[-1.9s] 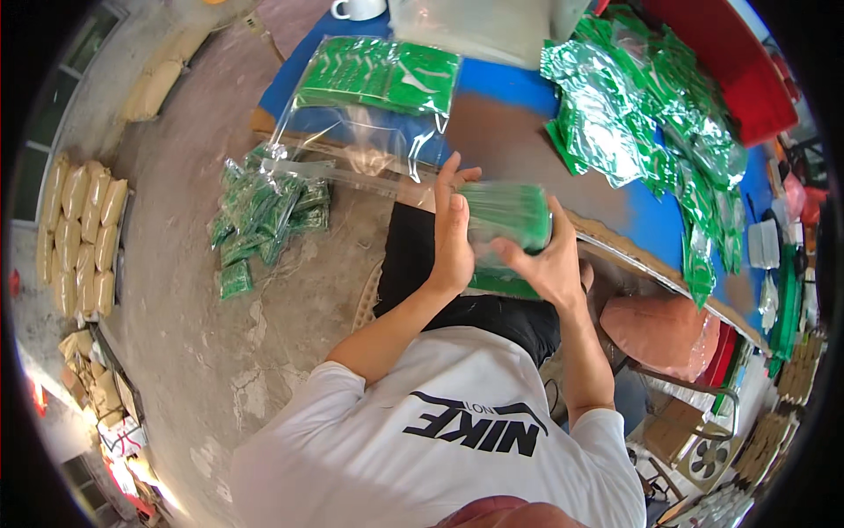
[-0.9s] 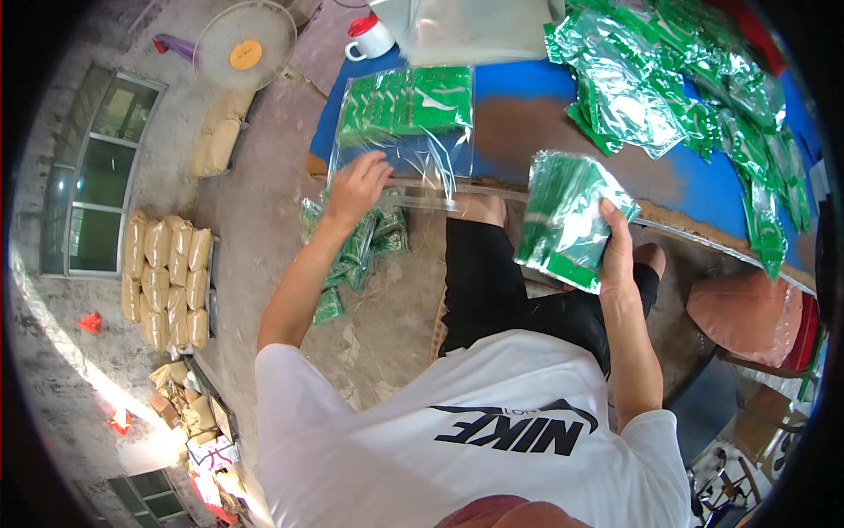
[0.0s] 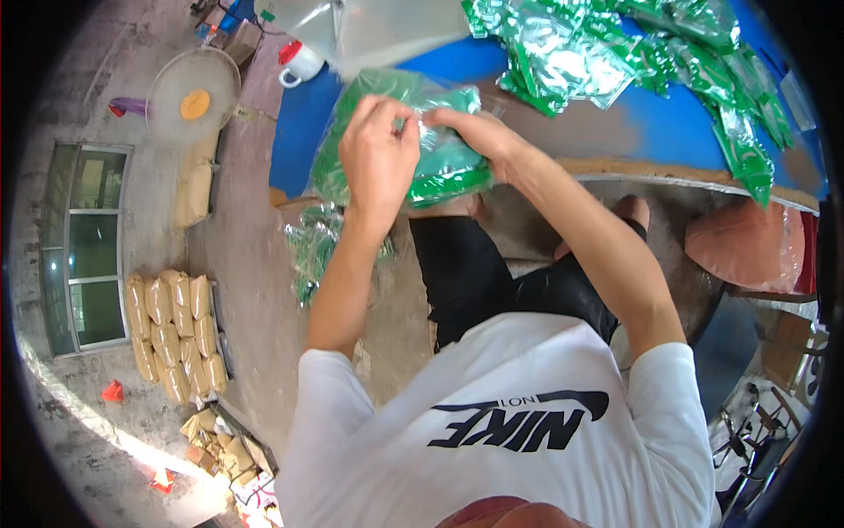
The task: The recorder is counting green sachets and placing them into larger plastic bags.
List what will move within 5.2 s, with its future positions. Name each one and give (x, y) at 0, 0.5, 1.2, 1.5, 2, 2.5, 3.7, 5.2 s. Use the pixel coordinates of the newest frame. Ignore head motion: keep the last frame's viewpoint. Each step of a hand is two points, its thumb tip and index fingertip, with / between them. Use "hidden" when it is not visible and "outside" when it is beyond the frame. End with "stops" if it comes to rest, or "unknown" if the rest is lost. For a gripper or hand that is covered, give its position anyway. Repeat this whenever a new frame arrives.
large clear plastic bag of green sachets: (376, 135) (388, 144) (403, 129) (417, 128) (435, 139) (446, 135) (359, 122) (357, 127)
stack of green sachets: (446, 152) (390, 136) (392, 129) (397, 137) hidden hidden hidden hidden
left hand: (408, 115)/(403, 110) (362, 98)/(355, 99) (365, 116)/(376, 118) (380, 120)/(384, 115) (407, 103)/(402, 86) (384, 134)/(384, 110) (393, 142)/(384, 108) (469, 204)/(462, 191)
right hand: (428, 116)/(422, 128) (358, 81)/(357, 106) (392, 87)/(375, 105) (402, 96)/(371, 108) (454, 109)/(477, 139) (461, 160)/(464, 168) (548, 46)/(577, 29) (509, 159)/(518, 105)

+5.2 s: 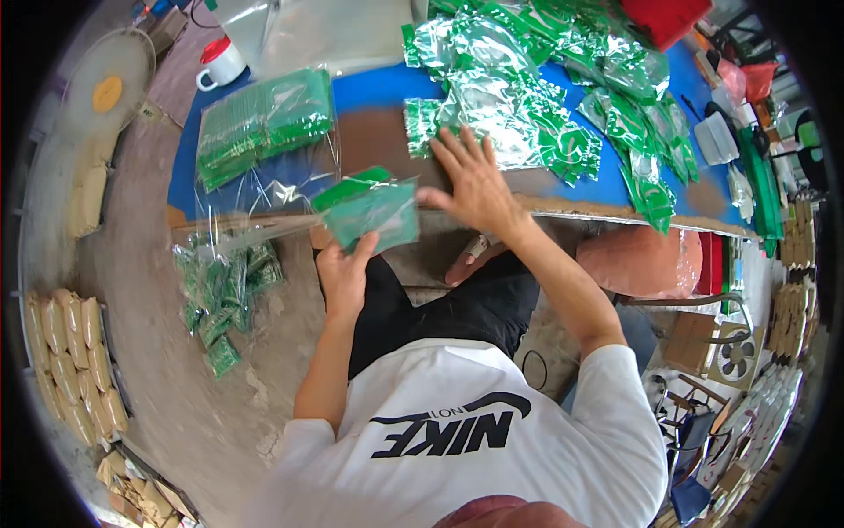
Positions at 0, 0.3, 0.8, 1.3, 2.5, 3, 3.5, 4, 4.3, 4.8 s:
stack of green sachets: (369, 211) (364, 234) (378, 220) (391, 214) (400, 203) (416, 233) (391, 196) (380, 226) (378, 217) (385, 221)
left hand: (378, 236)/(371, 222) (369, 257)/(359, 235) (378, 241)/(368, 215) (391, 236)/(390, 220) (410, 240)/(396, 216) (417, 266)/(414, 235) (407, 233)/(390, 200) (392, 253)/(386, 224) (384, 245)/(377, 222) (396, 246)/(393, 223)
right hand: (423, 192)/(439, 140) (434, 216)/(434, 195) (439, 187)/(443, 153) (437, 229)/(440, 188) (506, 133)/(516, 130) (500, 133)/(516, 106) (470, 168)/(469, 159) (438, 247)/(423, 190) (423, 238)/(417, 177) (469, 158)/(473, 162)

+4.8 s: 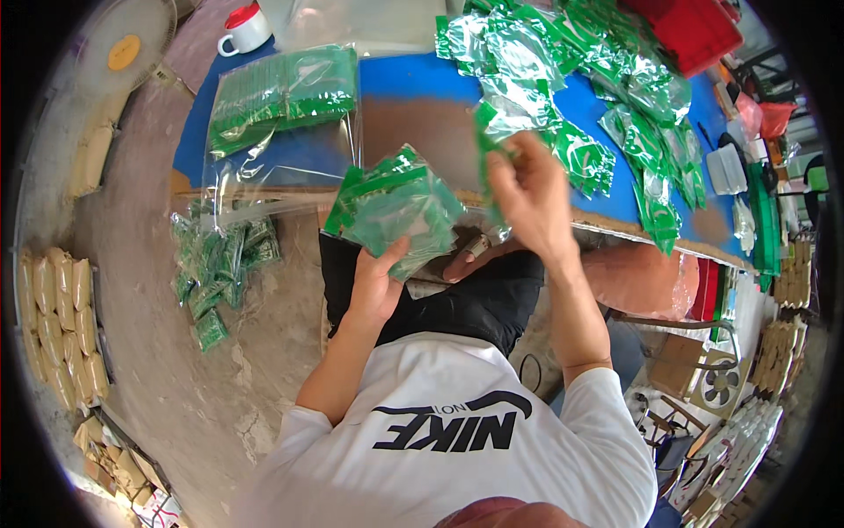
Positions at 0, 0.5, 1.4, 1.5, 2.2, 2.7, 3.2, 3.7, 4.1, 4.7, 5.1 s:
stack of green sachets: (394, 211) (396, 206) (388, 206) (376, 203) (382, 219) (382, 221) (404, 207) (385, 207) (384, 215) (400, 204) (391, 209)
left hand: (404, 238)/(402, 214) (408, 237)/(401, 213) (398, 242)/(392, 207) (386, 233)/(378, 199) (384, 259)/(385, 225) (384, 250)/(386, 228) (402, 243)/(398, 209) (386, 241)/(390, 215) (384, 249)/(385, 219) (405, 239)/(402, 213) (394, 242)/(400, 214)
right hand: (489, 157)/(492, 161) (494, 396)/(469, 400) (485, 120)/(515, 95) (465, 152)/(485, 124) (446, 178)/(479, 130) (458, 189)/(465, 135) (465, 167)/(470, 158) (448, 189)/(440, 170) (462, 199)/(461, 160) (516, 102)/(536, 87) (449, 174)/(455, 152)

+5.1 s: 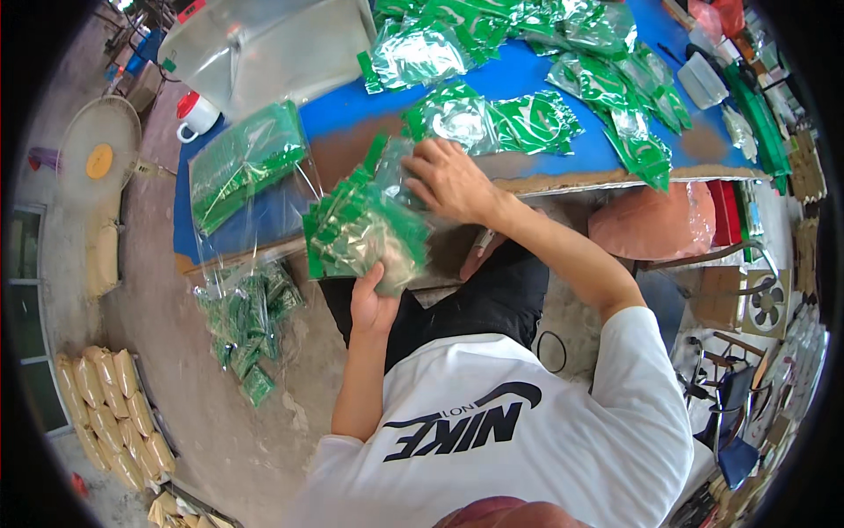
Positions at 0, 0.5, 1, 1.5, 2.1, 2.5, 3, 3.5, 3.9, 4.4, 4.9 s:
stack of green sachets: (368, 235) (356, 241) (367, 251) (375, 242) (365, 247) (360, 233) (380, 232) (362, 244) (380, 214) (378, 226) (370, 234)
small pile of green sachets: (535, 123) (535, 123) (535, 123) (535, 123) (535, 123) (535, 123) (540, 121) (466, 148) (429, 204) hidden hidden
left hand: (378, 265)/(379, 237) (359, 275)/(369, 239) (369, 284)/(375, 256) (376, 273)/(373, 248) (358, 287)/(356, 258) (354, 277)/(358, 243) (362, 274)/(368, 244) (340, 283)/(356, 245) (368, 251)/(384, 215) (363, 267)/(371, 237) (372, 275)/(376, 249)
right hand: (409, 186)/(409, 163) (426, 219)/(419, 170) (431, 237)/(428, 165) (452, 200)/(439, 149) (446, 192)/(430, 140) (438, 185)/(438, 180) (484, 123)/(518, 110) (466, 165)/(461, 159) (461, 186)/(450, 196) (406, 86)/(414, 50) (407, 191)/(406, 180)

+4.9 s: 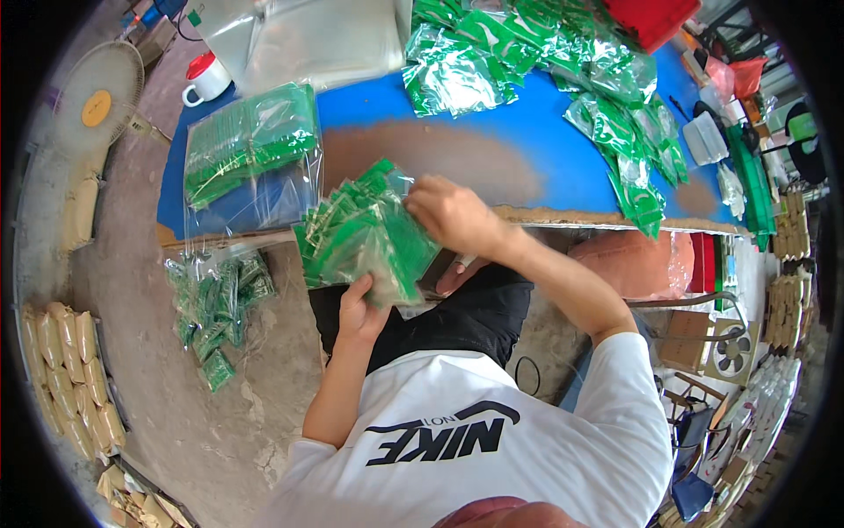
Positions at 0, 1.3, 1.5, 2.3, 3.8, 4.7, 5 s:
stack of green sachets: (368, 238) (403, 145) (402, 132) (400, 156) (386, 258) (387, 257) (442, 147)
left hand: (364, 279)/(371, 254) (404, 199)/(397, 150) (405, 185)/(359, 103) (408, 180)/(361, 108) (371, 252)/(391, 198) (329, 249)/(322, 214) (225, 235)/(226, 194)
right hand: (416, 201)/(416, 190) (418, 195)/(440, 104) (411, 189)/(434, 123) (416, 197)/(439, 118) (429, 243)/(365, 286) (402, 286)/(416, 201) (450, 176)/(504, 131)

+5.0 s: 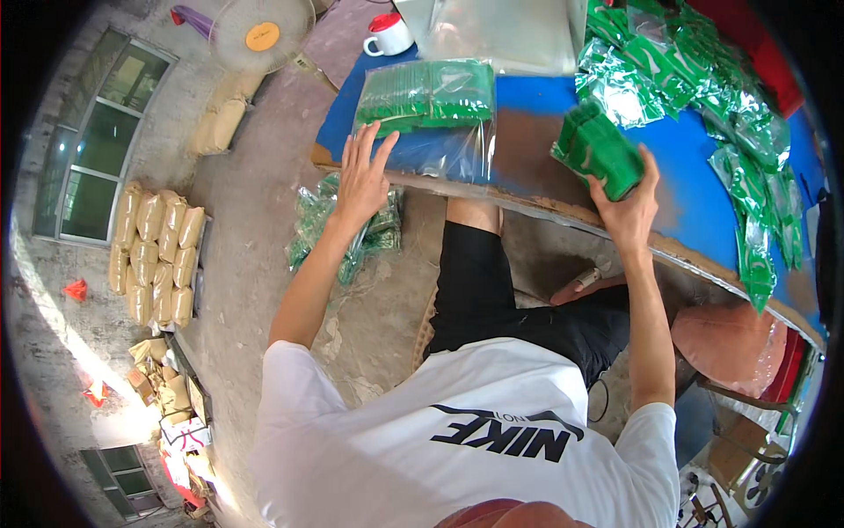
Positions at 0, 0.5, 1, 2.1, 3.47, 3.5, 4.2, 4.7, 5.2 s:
large clear plastic bag of green sachets: (426, 115) (428, 118) (454, 122) (464, 142) (523, 154) (526, 156) (540, 153) (534, 158) (546, 156)
stack of green sachets: (597, 149) (616, 149) (546, 170) (485, 133) hidden hidden hidden hidden hidden
left hand: (379, 170)/(392, 134) (405, 156)/(406, 147) (488, 135)/(484, 135) (401, 84)/(420, 90) (485, 142)/(473, 90) (487, 144)/(474, 89) (563, 188)/(558, 122) (482, 187)/(439, 154) (498, 242)/(496, 253)
right hand: (599, 178)/(652, 150) (622, 165)/(663, 143) (556, 170)/(557, 152) (490, 112)/(496, 118) (542, 191)/(554, 156) (559, 197)/(558, 168) (668, 447)/(642, 447) (628, 444)/(611, 433) (534, 238)/(532, 218)

